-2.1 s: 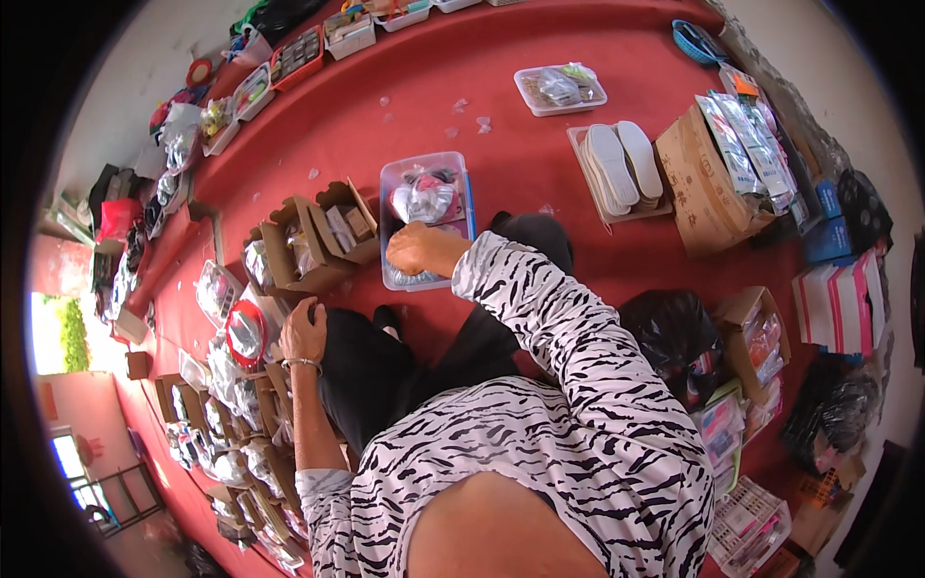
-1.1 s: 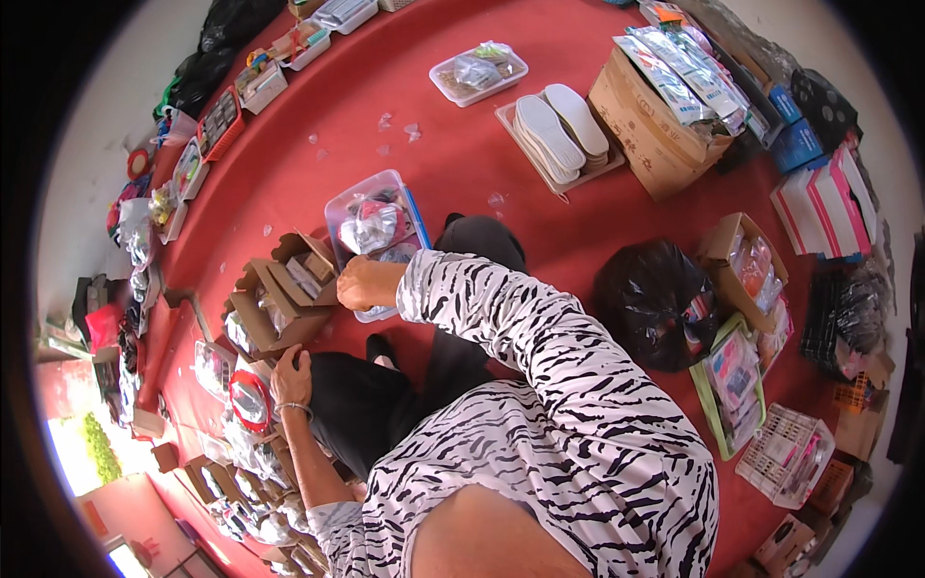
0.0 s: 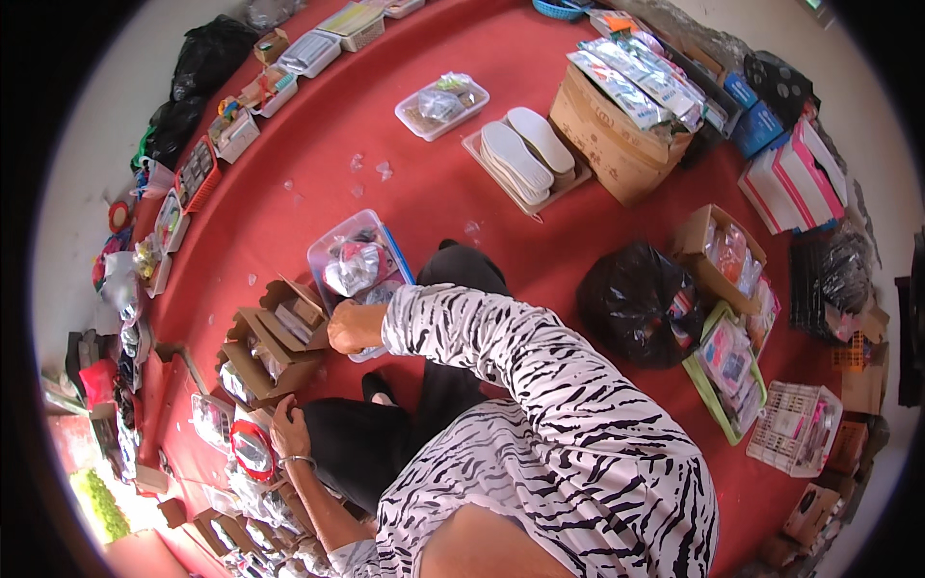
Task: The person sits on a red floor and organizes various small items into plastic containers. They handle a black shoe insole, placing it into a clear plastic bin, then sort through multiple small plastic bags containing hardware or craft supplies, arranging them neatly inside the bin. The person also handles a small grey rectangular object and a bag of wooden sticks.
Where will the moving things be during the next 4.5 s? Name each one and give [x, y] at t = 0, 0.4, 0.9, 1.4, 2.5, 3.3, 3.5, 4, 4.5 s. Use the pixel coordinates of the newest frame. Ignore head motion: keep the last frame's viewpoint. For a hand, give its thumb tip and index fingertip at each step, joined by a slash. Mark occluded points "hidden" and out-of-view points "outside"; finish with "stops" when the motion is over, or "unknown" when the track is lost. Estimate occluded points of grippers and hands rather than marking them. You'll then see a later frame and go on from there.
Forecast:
left hand: [294, 410]/[289, 397] [298, 405]/[261, 385] [301, 409]/[299, 412] [307, 408]/[287, 407] [405, 526]/[417, 520] [416, 507]/[410, 506] [351, 502]/[336, 500] [269, 403]/[275, 400] [390, 355]/[397, 356]
right hand: [351, 347]/[344, 346] [353, 343]/[354, 344] [355, 329]/[352, 321] [365, 329]/[352, 318] [377, 311]/[370, 299] [382, 309]/[379, 297] [399, 308]/[401, 297] [349, 262]/[351, 247] [394, 265]/[399, 251]

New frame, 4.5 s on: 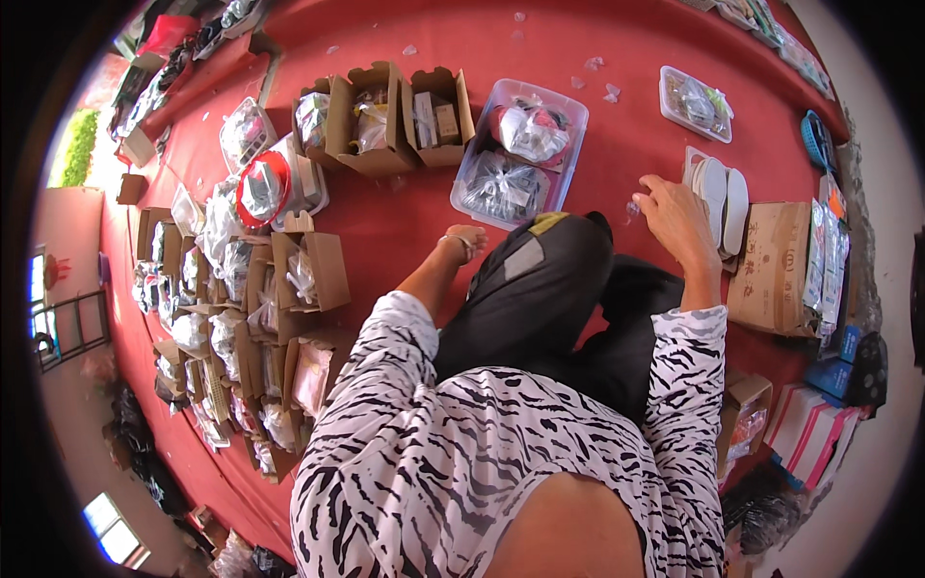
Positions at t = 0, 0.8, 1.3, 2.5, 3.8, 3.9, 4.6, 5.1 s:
clear plastic bin with blue latches: [520, 156] [522, 154] [518, 152] [457, 223] [409, 282] [411, 280] [409, 270] [381, 266]
left hand: [482, 225]/[486, 232] [498, 214]/[499, 219] [488, 203]/[487, 209] [389, 278]/[387, 281] [358, 320]/[357, 322] [365, 292]/[366, 292] [476, 229]/[476, 228] [372, 201]/[371, 199]
right hand: [644, 196]/[652, 190] [632, 222]/[643, 219] [626, 230]/[637, 224] [613, 225]/[621, 219] [597, 217]/[603, 210] [597, 215]/[603, 207] [602, 217]/[599, 206] [598, 213]/[598, 201]

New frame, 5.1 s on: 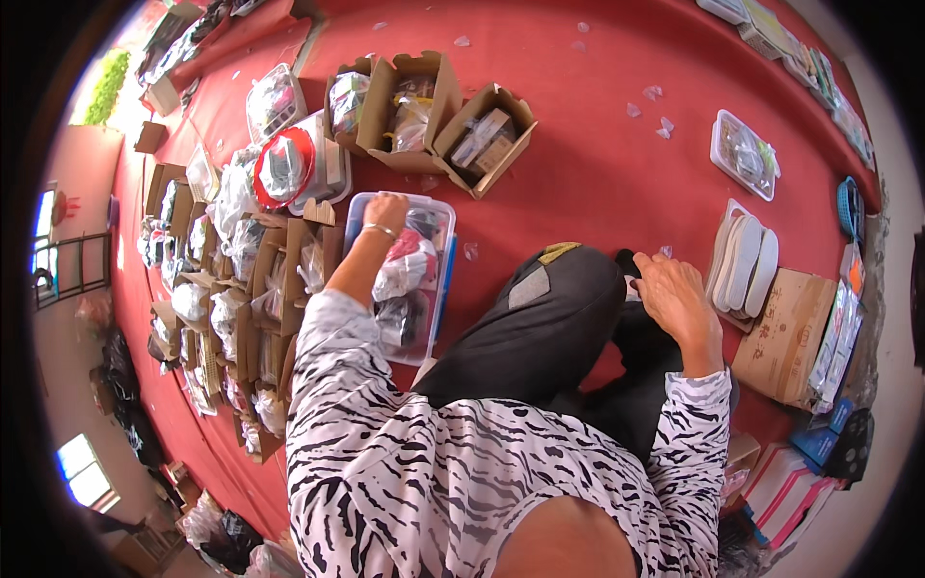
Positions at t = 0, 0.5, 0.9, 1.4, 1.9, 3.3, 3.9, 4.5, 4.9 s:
clear plastic bin with blue latches: [400, 277] [392, 233] stops
left hand: [400, 206]/[400, 202] [392, 284]/[386, 279] [524, 221]/[526, 194] [583, 241]/[569, 224] [593, 350]/[595, 316] [576, 309]/[578, 288] [574, 288]/[585, 268] [555, 275]/[571, 249] [566, 269]/[579, 244]
right hand: [644, 280]/[647, 266] [636, 276]/[643, 279] [622, 262]/[621, 267] [625, 217]/[624, 221] [530, 152]/[547, 169] [548, 127]/[546, 136] [691, 215]/[686, 214] [695, 179]/[708, 171] [706, 164]/[725, 154]

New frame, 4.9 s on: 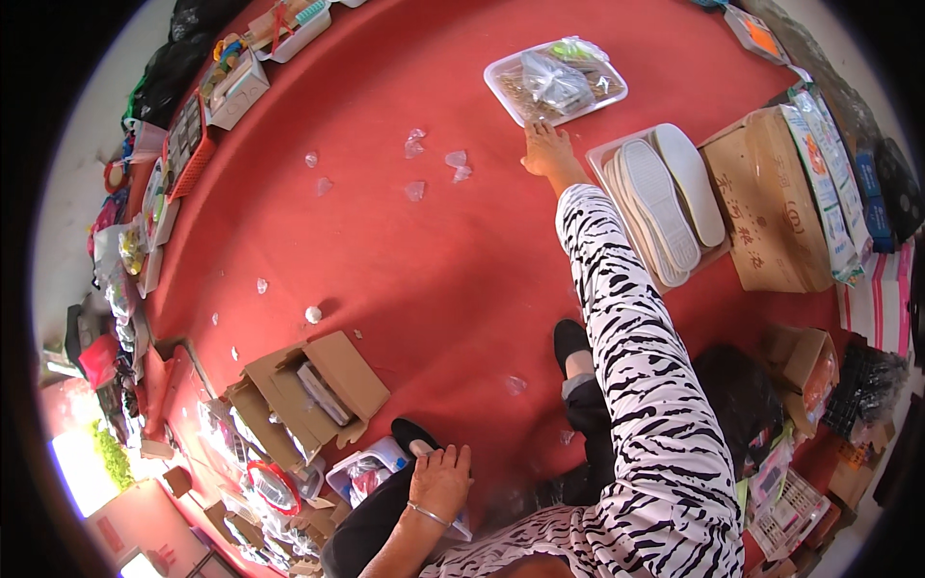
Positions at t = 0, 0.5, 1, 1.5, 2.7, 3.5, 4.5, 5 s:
white plastic tray of wooden sticks: [555, 84] [562, 85] [556, 90] [532, 168] [538, 259] stops
clear bag of grey items: [554, 82] [554, 82] [554, 82] [554, 82] [559, 263] [545, 257] [508, 327] [450, 399]
left hand: [469, 480]/[464, 447] [465, 471]/[460, 438] [461, 470]/[455, 438] [471, 477]/[464, 444] [490, 492]/[488, 462] [495, 478]/[489, 458] [402, 567]/[443, 509] [402, 495]/[444, 479]
right hand: [528, 158]/[534, 119] [528, 159]/[536, 118] [530, 156]/[538, 132] [544, 239]/[546, 239] [572, 285]/[572, 259] [562, 276]/[528, 283] [400, 529]/[399, 491] [400, 477]/[403, 470]

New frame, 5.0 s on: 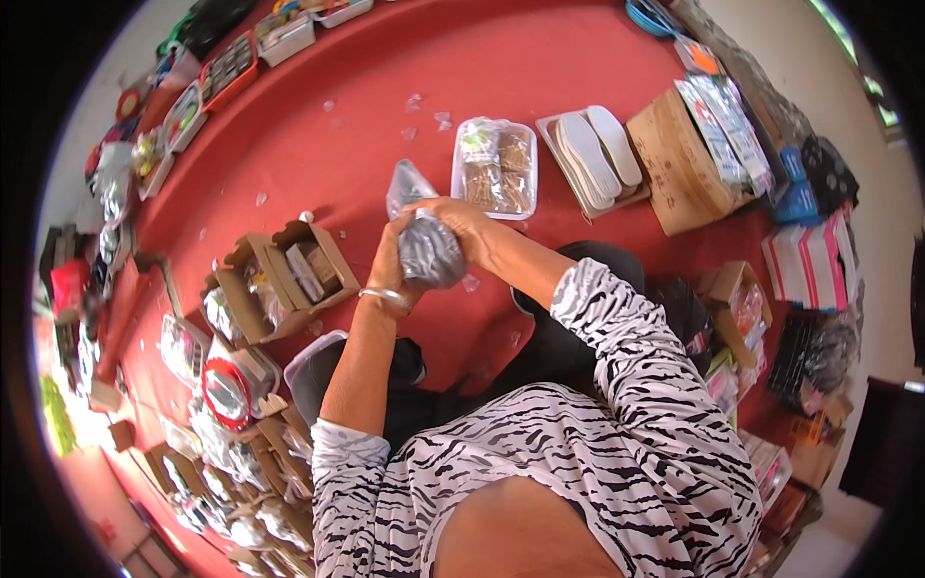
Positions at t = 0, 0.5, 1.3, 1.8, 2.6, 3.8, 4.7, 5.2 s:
clear bag of grey items: [425, 238] [412, 230] [459, 169] [422, 153] [460, 114] [315, 267] [306, 265] [308, 268]
left hand: [404, 213]/[432, 216] [388, 208]/[421, 207] [484, 222]/[439, 178] [409, 181]/[409, 161] [406, 191]/[411, 181] [496, 335]/[495, 318] [495, 321]/[490, 303] [462, 320]/[463, 305]
right hand: [404, 206]/[402, 216] [407, 203]/[404, 208] [457, 138]/[451, 146] [445, 127]/[439, 124] [480, 97]/[467, 89] [311, 275]/[313, 271] [317, 277]/[317, 272] [433, 206]/[444, 210]

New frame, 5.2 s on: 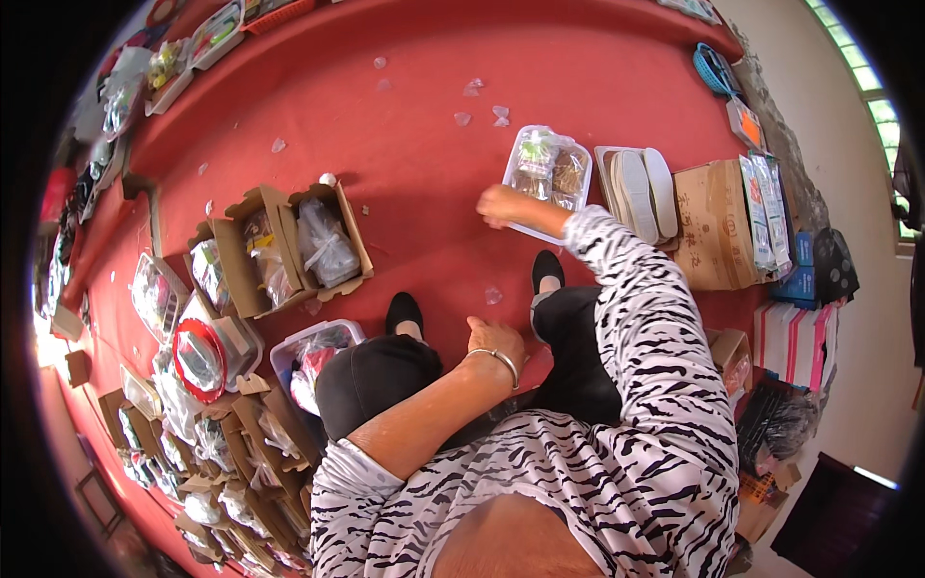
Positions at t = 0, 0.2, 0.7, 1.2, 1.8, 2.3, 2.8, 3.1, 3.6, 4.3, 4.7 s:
knotted clear bag of green items: [538, 153] [538, 153] [525, 145] [535, 149] [531, 175] [481, 147] [510, 191] [452, 253] [404, 240] [434, 241] [427, 246]
left hand: [504, 354]/[503, 336] [503, 355]/[502, 334] [497, 348]/[502, 317] [498, 337]/[502, 314] [505, 332]/[504, 313] [508, 330]/[504, 319] [457, 187]/[489, 191] [387, 197]/[434, 170] [337, 209]/[367, 175] [332, 203]/[406, 177] [359, 205]/[419, 180]
right hand: [475, 213]/[485, 219] [571, 222]/[574, 225] [536, 151]/[538, 139] [540, 156]/[535, 145] [536, 167]/[537, 162] [548, 113]/[550, 103] [614, 153]/[630, 139] [486, 251]/[475, 235] [418, 260]/[422, 176] [466, 243]/[441, 198] [479, 220]/[444, 189]

